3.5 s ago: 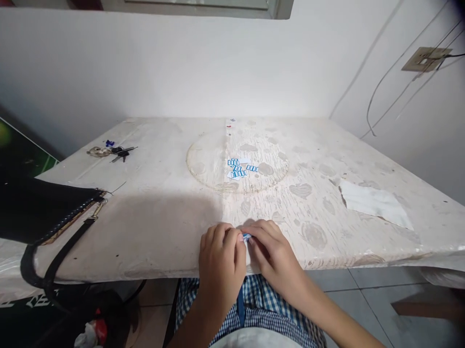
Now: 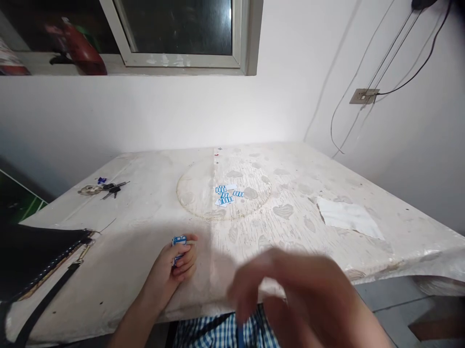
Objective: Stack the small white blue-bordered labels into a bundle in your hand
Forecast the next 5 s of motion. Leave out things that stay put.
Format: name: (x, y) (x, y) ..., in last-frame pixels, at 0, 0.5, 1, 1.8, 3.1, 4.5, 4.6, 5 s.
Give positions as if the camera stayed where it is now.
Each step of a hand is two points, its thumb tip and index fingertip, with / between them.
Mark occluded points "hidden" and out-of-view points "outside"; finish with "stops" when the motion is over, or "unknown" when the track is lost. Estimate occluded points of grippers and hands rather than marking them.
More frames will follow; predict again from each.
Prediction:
bundle of blue-bordered labels: (179, 246) (181, 249) (181, 246) (226, 259) (219, 253) (221, 252) (220, 252) (221, 249)
small blue-bordered label: (238, 193) (232, 189) (233, 196) (225, 254) hidden hidden hidden hidden
small blue-bordered label: (230, 188) (230, 188) (230, 188) (230, 188) (229, 186) (217, 248) stops
left hand: (192, 247)/(197, 242) (195, 247)/(197, 243) (195, 240)/(197, 240) (222, 234)/(232, 239) (230, 246)/(232, 243) (222, 239)/(227, 239) (223, 240)/(228, 239) (225, 242)/(229, 240)

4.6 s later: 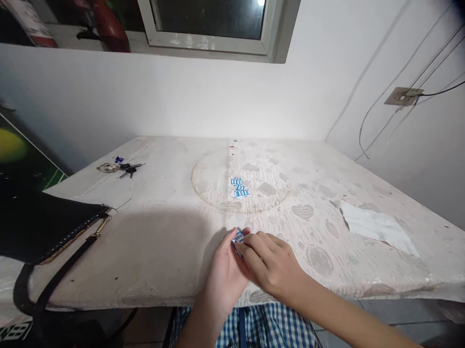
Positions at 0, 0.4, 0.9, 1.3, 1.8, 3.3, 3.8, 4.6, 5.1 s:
small blue-bordered label: (242, 193) (242, 193) (240, 191) (246, 190) (249, 230) (242, 241) (245, 239) (241, 242) hidden
left hand: (240, 231)/(246, 230) (242, 233)/(246, 231) (243, 235)/(247, 234) (244, 234)/(248, 233) (241, 228)/(246, 228) (240, 229)/(242, 225) (238, 225)/(247, 230) (233, 223)/(248, 234) (238, 227)/(247, 238)
right hand: (248, 250)/(239, 248) (244, 260)/(235, 252) (237, 191)/(240, 188) (245, 189)/(245, 191) (251, 226)/(240, 216) (253, 242)/(237, 231) (251, 232)/(240, 220) (244, 235)/(240, 219) (255, 201)/(248, 197)

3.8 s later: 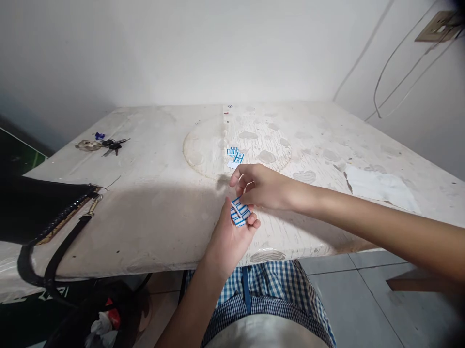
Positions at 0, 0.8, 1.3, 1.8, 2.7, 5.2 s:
bundle of blue-bordered labels: (238, 217) (238, 214) (236, 213) (235, 215) (233, 216) (227, 218)
small blue-bordered label: (233, 165) (233, 165) (233, 165) (228, 161) (233, 155) (227, 217)
left hand: (233, 195)/(243, 199) (228, 193)/(244, 202) (234, 197)/(243, 206) (233, 198)/(242, 209) (232, 196)/(240, 208) (223, 196)/(231, 216)
right hand: (247, 201)/(234, 189) (240, 204)/(235, 189) (252, 169)/(244, 165) (231, 165)/(231, 165) (237, 155)/(230, 145) (234, 204)/(231, 195)

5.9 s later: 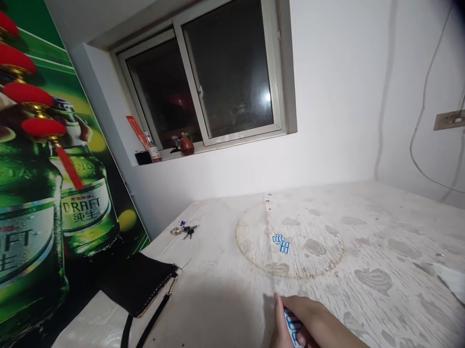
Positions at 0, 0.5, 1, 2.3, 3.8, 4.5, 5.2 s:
bundle of blue-bordered labels: (292, 327) (296, 340) (297, 345) (292, 329) (300, 324) (294, 331) (289, 336)
small blue-bordered label: (284, 246) (284, 246) (284, 246) (284, 232) (298, 316) hidden hidden
left hand: (280, 286)/(293, 338) (277, 289)/(304, 312) (283, 294)/(293, 337) (290, 289)/(295, 316) (286, 282)/(296, 303) (296, 295)/(298, 317) (302, 305)/(293, 329)

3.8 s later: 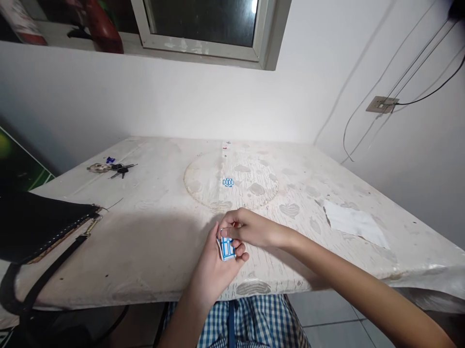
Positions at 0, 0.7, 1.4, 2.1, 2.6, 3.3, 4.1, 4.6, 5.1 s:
bundle of blue-bordered labels: (227, 249) (221, 256) (216, 259) (219, 256) (228, 253) stops
small blue-bordered label: (228, 182) (228, 182) (225, 182) (231, 178) (223, 236) (219, 242) (214, 232) (217, 245) (218, 245)
left hand: (222, 220)/(227, 235) (229, 229)/(227, 245) (232, 236)/(220, 254) (228, 230)/(223, 247) (221, 222)/(233, 231) (214, 221)/(230, 234) (212, 220)/(234, 231) (215, 224)/(229, 236) (216, 225)/(229, 235)
right hand: (223, 234)/(227, 242) (237, 180)/(238, 178) (225, 182)/(227, 180) (226, 177)/(228, 178) (223, 238)/(228, 245) (229, 241)/(220, 245) (222, 229)/(220, 228) (222, 238)/(222, 239) (225, 239)/(226, 240)

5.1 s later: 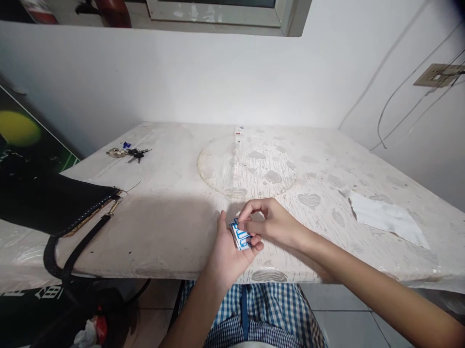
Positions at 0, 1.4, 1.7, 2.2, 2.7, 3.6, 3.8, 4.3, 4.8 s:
bundle of blue-bordered labels: (241, 237) (247, 244) (244, 245) (252, 234) (172, 153) (209, 158) (206, 177) (201, 179) (200, 177)
left hand: (229, 210)/(244, 222) (241, 212)/(262, 220) (237, 210)/(263, 219) (249, 217)/(260, 223) (173, 147)/(179, 148) (206, 127)/(211, 130) (206, 137)/(206, 130) (204, 162)/(196, 138) (205, 187)/(208, 173)
right hand: (240, 225)/(241, 226) (237, 258)/(238, 227) (234, 258)/(241, 233) (243, 246)/(240, 212) (250, 193)/(246, 180) (248, 198)/(242, 195) (247, 198)/(242, 195) (248, 202)/(242, 196) (202, 189)/(199, 180)

